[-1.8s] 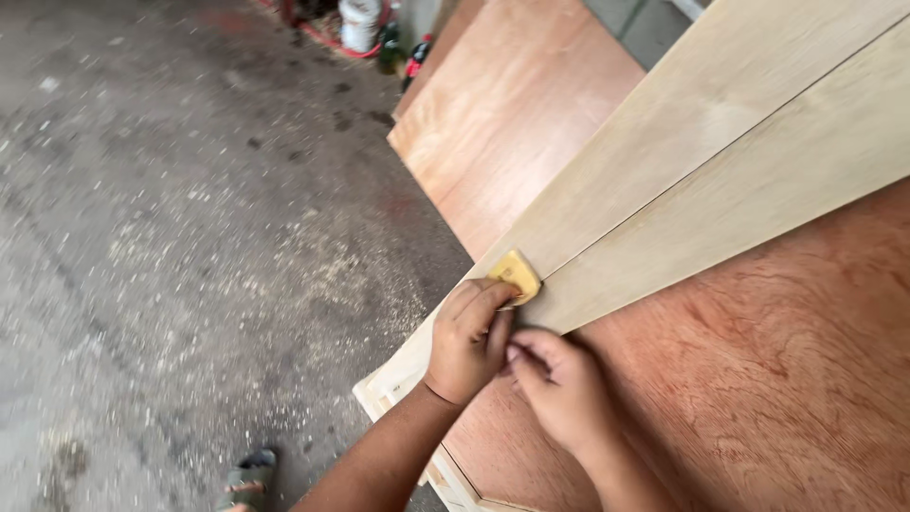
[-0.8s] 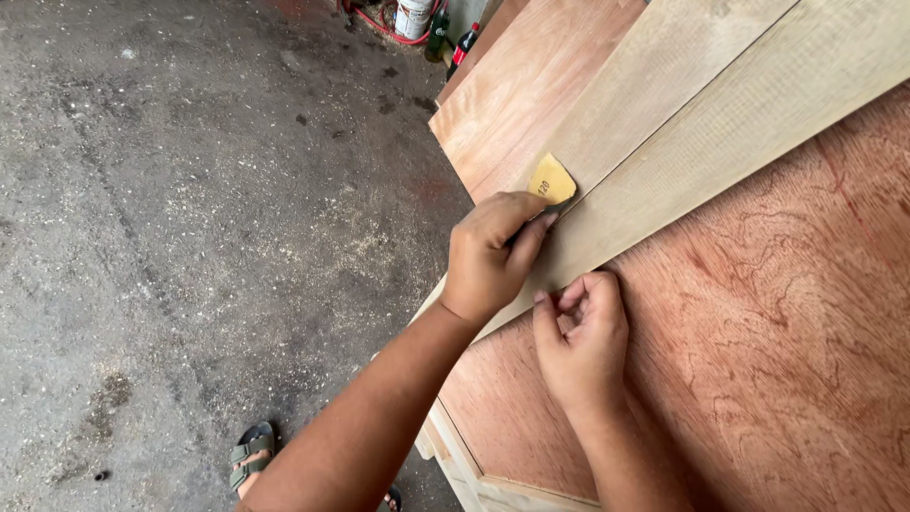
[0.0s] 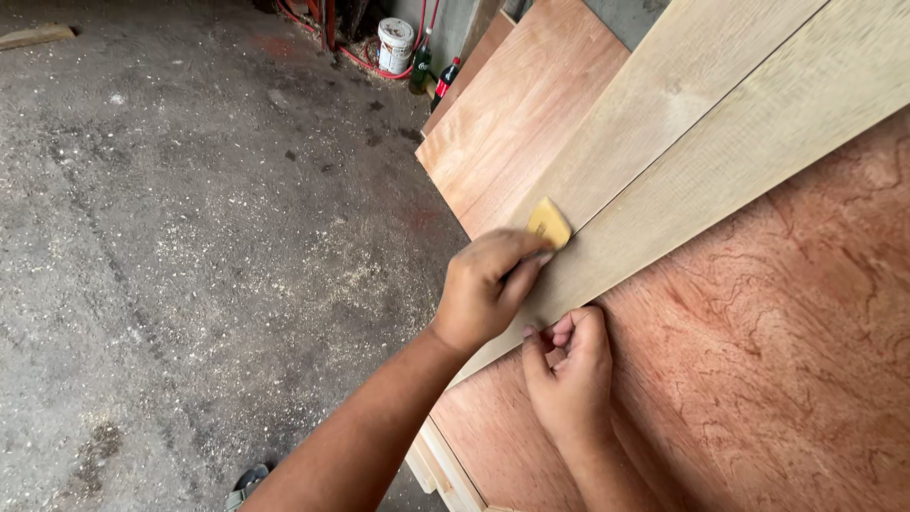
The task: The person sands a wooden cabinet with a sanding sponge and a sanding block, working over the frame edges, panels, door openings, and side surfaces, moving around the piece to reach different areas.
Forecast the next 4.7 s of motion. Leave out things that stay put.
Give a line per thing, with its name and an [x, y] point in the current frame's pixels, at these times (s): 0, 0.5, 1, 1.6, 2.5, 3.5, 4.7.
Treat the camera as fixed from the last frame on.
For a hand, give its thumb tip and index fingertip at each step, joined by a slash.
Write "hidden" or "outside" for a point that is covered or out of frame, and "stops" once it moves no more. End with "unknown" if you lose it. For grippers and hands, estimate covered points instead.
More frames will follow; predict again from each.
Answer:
folded sandpaper, black with yellow backing: [547, 226] [502, 278] [535, 276] outside outside [475, 386] [479, 318]
left hand: [522, 278]/[526, 264] [488, 310]/[494, 289] [528, 308]/[549, 282] [802, 96]/outside outside [479, 381]/[510, 393] [459, 294]/[485, 325]
right hand: [527, 330]/[556, 330] [526, 341]/[552, 338] [539, 389]/[576, 374] [584, 336]/[624, 329] [654, 379]/[699, 379] outside [450, 383]/[460, 384]

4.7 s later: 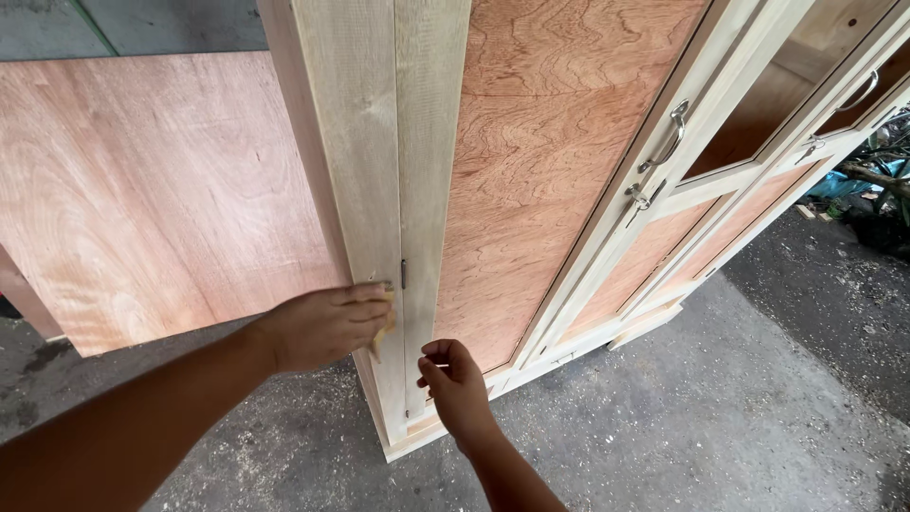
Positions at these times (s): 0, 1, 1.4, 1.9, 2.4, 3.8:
folded sandpaper, black with yellow backing: [381, 319] [376, 284] [371, 302] [386, 343] [443, 385] outside
left hand: [352, 331]/[388, 315] [362, 280]/[364, 275] [348, 293]/[385, 278] [367, 347]/[393, 320] [436, 381]/[436, 372] [691, 3]/outside
right hand: [423, 361]/[425, 353] [441, 388]/[443, 378] [435, 393]/[436, 386] [460, 409]/[461, 404] [494, 401]/[498, 397] [604, 293]/[598, 295]

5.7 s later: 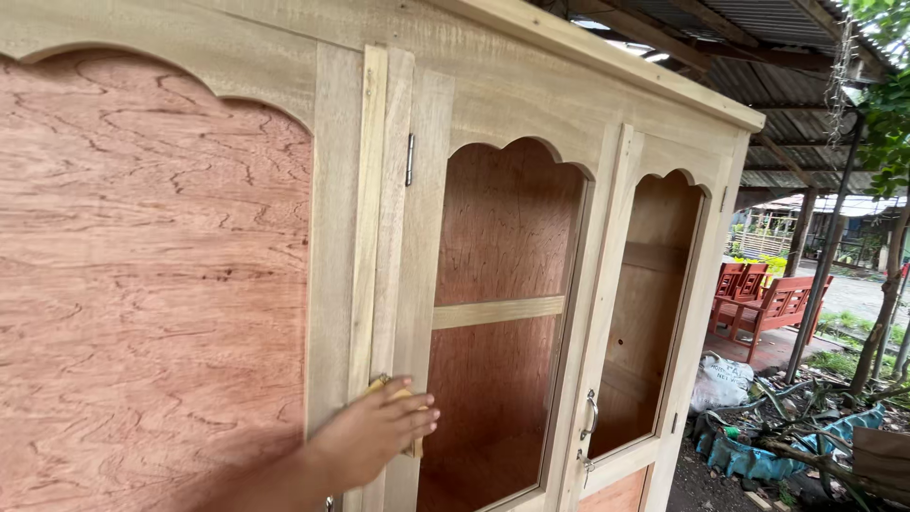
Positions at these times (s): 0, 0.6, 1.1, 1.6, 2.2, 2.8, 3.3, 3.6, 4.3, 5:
folded sandpaper, black with yellow backing: [397, 414] [399, 397] [399, 402] [523, 362] [490, 168] [536, 161] [502, 172] [503, 179] [470, 180] [476, 184]
left hand: [403, 438]/[457, 405] [379, 415]/[447, 388] [443, 451]/[446, 414] [493, 311]/[483, 299] [458, 199]/[472, 137] [464, 207]/[478, 145] [464, 201]/[458, 158] [463, 203]/[456, 157] [428, 169]/[429, 146] [430, 179]/[434, 156]

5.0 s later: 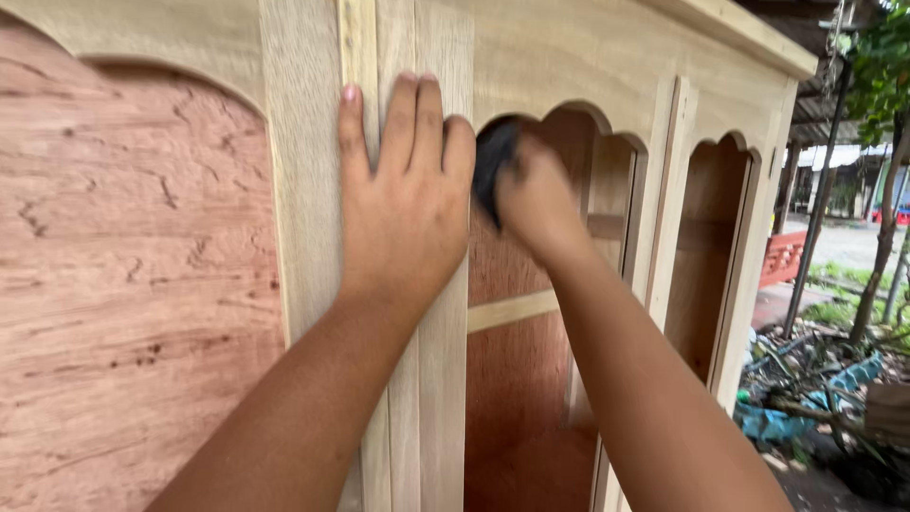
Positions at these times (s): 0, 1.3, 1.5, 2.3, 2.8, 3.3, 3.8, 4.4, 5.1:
folded sandpaper, black with yellow backing: [495, 165] [479, 160] [483, 169] [480, 173] [524, 267] [555, 171] [568, 155] [623, 214] [556, 157]
left hand: [441, 164]/[444, 130] [423, 203]/[430, 132] [403, 222]/[426, 143] [400, 221]/[423, 148] [568, 296]/[528, 282] [571, 165]/[556, 150] [594, 162]/[579, 183] [643, 192]/[608, 161] [580, 166]/[564, 183]
right hand: [504, 167]/[493, 156] [470, 169]/[455, 188] [470, 181]/[456, 198] [475, 205]/[463, 216] [567, 269]/[547, 279] [620, 219]/[660, 178] [616, 219]/[646, 182] [625, 211]/[637, 196] [625, 213]/[615, 210]

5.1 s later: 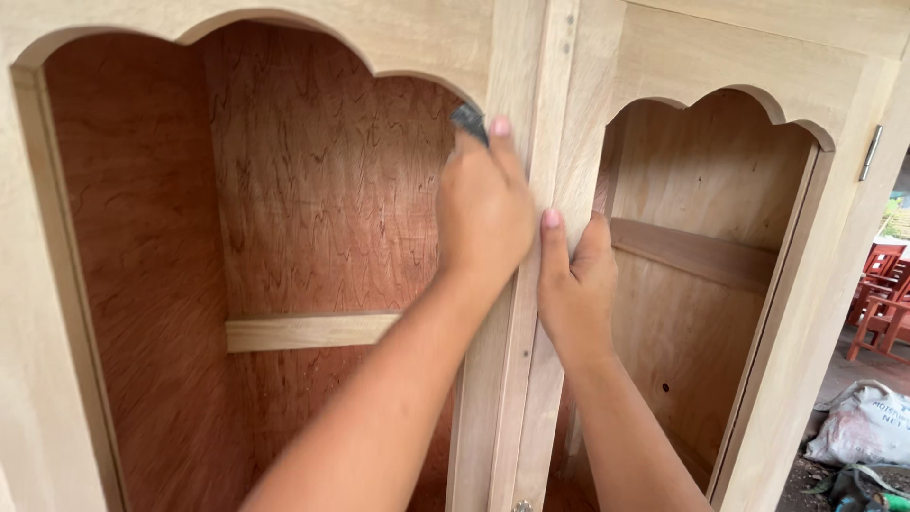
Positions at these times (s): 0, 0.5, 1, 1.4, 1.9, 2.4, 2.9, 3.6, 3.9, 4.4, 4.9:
folded sandpaper, black with yellow backing: [471, 127] [432, 228] [355, 73] [365, 117] [376, 163] [387, 102] [374, 133] [344, 145] [379, 121] [407, 126] [537, 229]
left hand: [499, 140]/[496, 165] [442, 227]/[451, 216] [388, 59]/[398, 95] [381, 86]/[368, 101] [372, 106]/[370, 129] [385, 111]/[372, 103] [359, 154]/[355, 143] [329, 80]/[327, 84] [377, 130]/[369, 122] [427, 129]/[427, 172] [535, 183]/[512, 198]
right hand: [553, 215]/[559, 209] [529, 215]/[540, 212] [487, 217]/[509, 216] [463, 210]/[495, 209] [450, 210]/[488, 209] [458, 215]/[491, 213] [465, 223]/[497, 216] [465, 221]/[493, 218] [472, 222]/[494, 217] [490, 266]/[479, 251] [546, 339]/[536, 258]

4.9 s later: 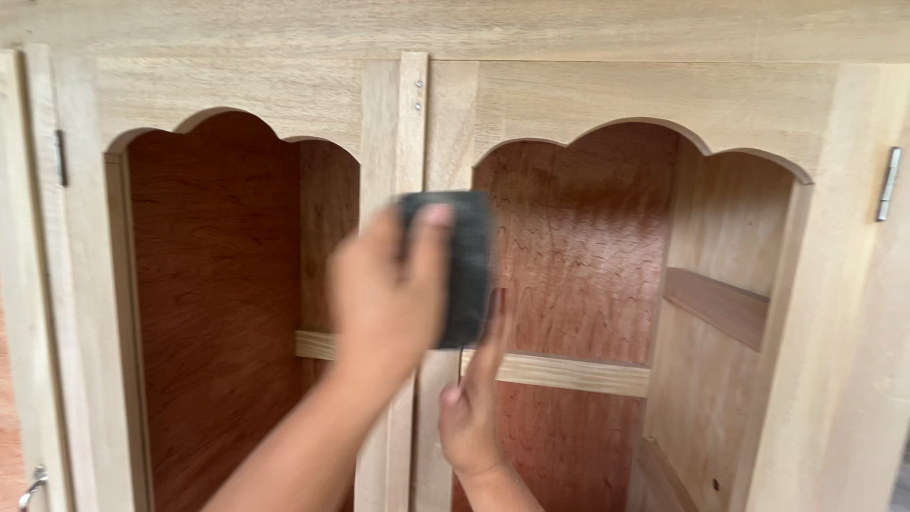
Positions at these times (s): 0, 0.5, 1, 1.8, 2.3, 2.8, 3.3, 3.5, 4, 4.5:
folded sandpaper, black with yellow backing: [451, 267] [582, 231] [582, 152] [540, 167] [546, 192] [527, 225] [532, 334] [548, 344] [583, 296] [707, 140]
left hand: [435, 224]/[434, 238] [496, 188]/[482, 102] [503, 207]/[499, 108] [509, 263]/[484, 156] [469, 251]/[472, 193] [431, 246]/[435, 184] [450, 250]/[476, 198] [491, 320]/[520, 257] [583, 283]/[592, 274] [742, 151]/[732, 152]
right hand: [462, 379]/[498, 301] [595, 241]/[592, 229] [594, 147]/[594, 141] [513, 154]/[571, 134] [519, 180]/[505, 218] [494, 206]/[508, 205] [509, 329]/[509, 322] [540, 351]/[542, 340] [746, 315]/[771, 286] [801, 289]/[850, 233]

